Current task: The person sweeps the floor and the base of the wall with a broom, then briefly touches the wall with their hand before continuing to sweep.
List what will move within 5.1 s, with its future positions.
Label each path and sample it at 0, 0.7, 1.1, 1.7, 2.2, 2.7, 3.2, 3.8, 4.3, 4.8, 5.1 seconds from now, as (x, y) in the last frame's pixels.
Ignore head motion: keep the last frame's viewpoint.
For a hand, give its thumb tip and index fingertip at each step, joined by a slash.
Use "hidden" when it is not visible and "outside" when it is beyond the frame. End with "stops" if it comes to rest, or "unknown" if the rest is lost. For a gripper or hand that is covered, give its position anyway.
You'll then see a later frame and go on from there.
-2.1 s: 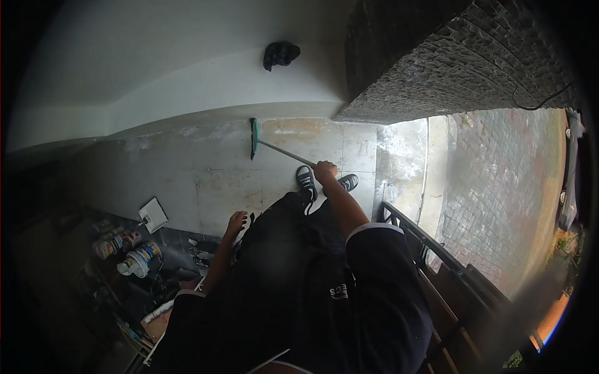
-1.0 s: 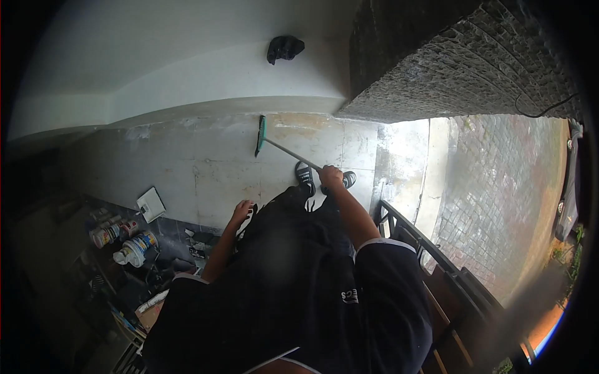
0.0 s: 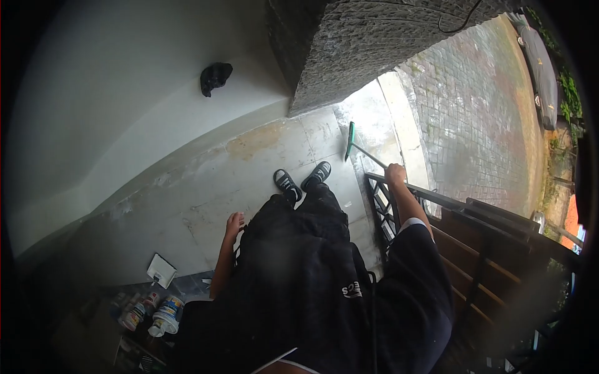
green-headed broom: (366, 153) (325, 137) (385, 124) (362, 128) (409, 128) (389, 140) (436, 141) (390, 145) (393, 143) (392, 147) (392, 133)
left hand: (239, 215)/(242, 214) (256, 219)/(257, 218) (289, 200)/(289, 202) (292, 193)/(292, 194) (302, 192)/(302, 195) (306, 185)/(304, 188) (303, 186)/(302, 188) (303, 181)/(302, 184) (298, 183)/(295, 187) (296, 180)/(293, 183) (292, 186)/(289, 190)
right hand: (385, 171)/(390, 173) (361, 145)/(368, 145) (406, 141)/(411, 146) (391, 137)/(397, 139) (422, 149)/(424, 154) (417, 155)/(422, 159) (441, 153)/(440, 153) (395, 176)/(394, 178) (391, 173)/(388, 175) (386, 186)/(384, 193) (379, 157)/(377, 162)

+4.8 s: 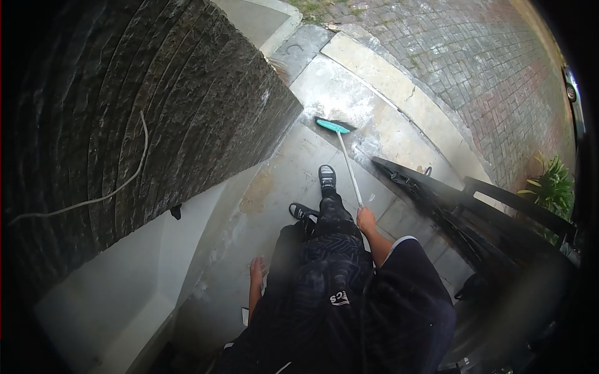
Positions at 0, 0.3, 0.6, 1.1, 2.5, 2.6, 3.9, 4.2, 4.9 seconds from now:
green-headed broom: (346, 157) (342, 137) (354, 116) (351, 138) (343, 103) (342, 124) (328, 187) (353, 145) (335, 129)
left hand: (258, 259)/(261, 258) (256, 266)/(260, 266) (253, 264)/(257, 263) (262, 260)/(266, 260) (265, 246)/(268, 245) (263, 242)/(266, 241) (261, 272)/(261, 267) (259, 244)/(263, 241) (277, 220)/(279, 218)
right hand: (358, 208)/(361, 212) (339, 176)/(342, 179) (347, 154)/(348, 158) (345, 175)/(348, 180) (352, 146)/(357, 151) (350, 169)/(356, 173) (348, 215)/(358, 216) (366, 180)/(372, 179) (369, 122)/(371, 123)

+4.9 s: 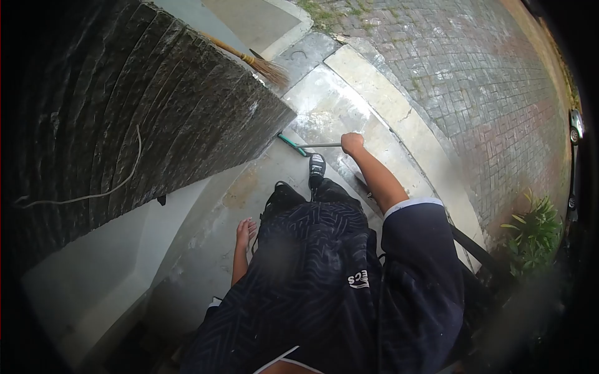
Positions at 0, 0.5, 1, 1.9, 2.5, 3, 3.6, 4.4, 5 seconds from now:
green-headed broom: (314, 146) (363, 125) (276, 164) (332, 159) (212, 266) (194, 253) (213, 266) (181, 263) (220, 257)
left hand: (249, 221)/(251, 220) (255, 223)/(259, 222) (253, 230)/(254, 229) (247, 280)/(249, 276) (263, 305)/(265, 301) (252, 315)/(255, 312) (220, 325)/(223, 321) (213, 326)/(216, 324) (201, 327)/(202, 325)
right hand: (347, 144)/(349, 144) (378, 139)/(382, 140) (306, 154)/(308, 153) (354, 180)/(353, 180) (220, 252)/(226, 244) (206, 247)/(209, 239) (220, 273)/(226, 270) (184, 260)/(187, 255) (216, 258)/(219, 252)

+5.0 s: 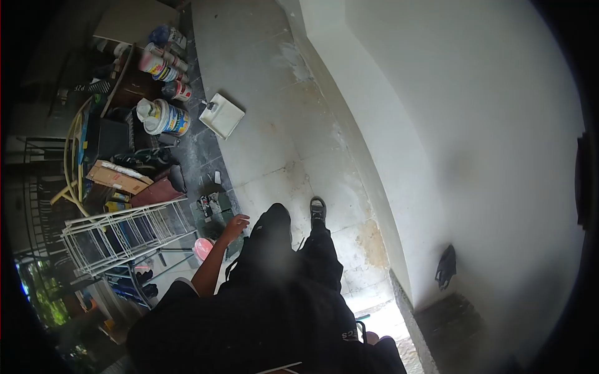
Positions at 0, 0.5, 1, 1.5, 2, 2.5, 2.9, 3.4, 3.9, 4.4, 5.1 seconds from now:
green-headed broom: (362, 324) (324, 181) (269, 79) (269, 71) (261, 45) (251, 47) (244, 47) (248, 54) (240, 45) (231, 35) (249, 23)
left hand: (246, 222)/(248, 218) (220, 212)/(218, 210) (185, 165)/(183, 161) (192, 120)/(194, 121) (196, 30)/(201, 32) outside outside outside outside outside outside
right hand: (367, 331)/(369, 330) (351, 205)/(360, 207) (294, 108)/(309, 116) (287, 74)/(290, 77) (275, 47)/(277, 49) (237, 59)/(238, 64) (224, 61)/(221, 66) (231, 67)/(228, 72) (222, 52)/(222, 57) (209, 42)/(204, 48) (239, 38)/(241, 40)

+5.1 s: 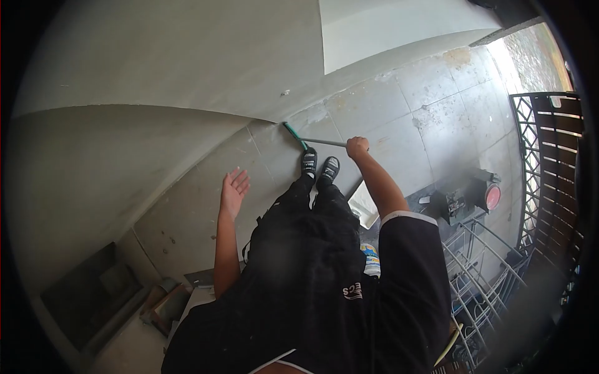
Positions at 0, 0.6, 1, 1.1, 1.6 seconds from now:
green-headed broom: (318, 141) (364, 125) (340, 141) (342, 136) (363, 100)
left hand: (229, 177)/(239, 171) (263, 221)/(267, 219) (257, 206)/(262, 205) (258, 214)/(262, 214) (263, 228)/(266, 226)
right hand: (354, 148)/(354, 146) (390, 137)/(394, 137) (372, 143)/(379, 140) (377, 135)/(381, 132) (386, 112)/(386, 111)

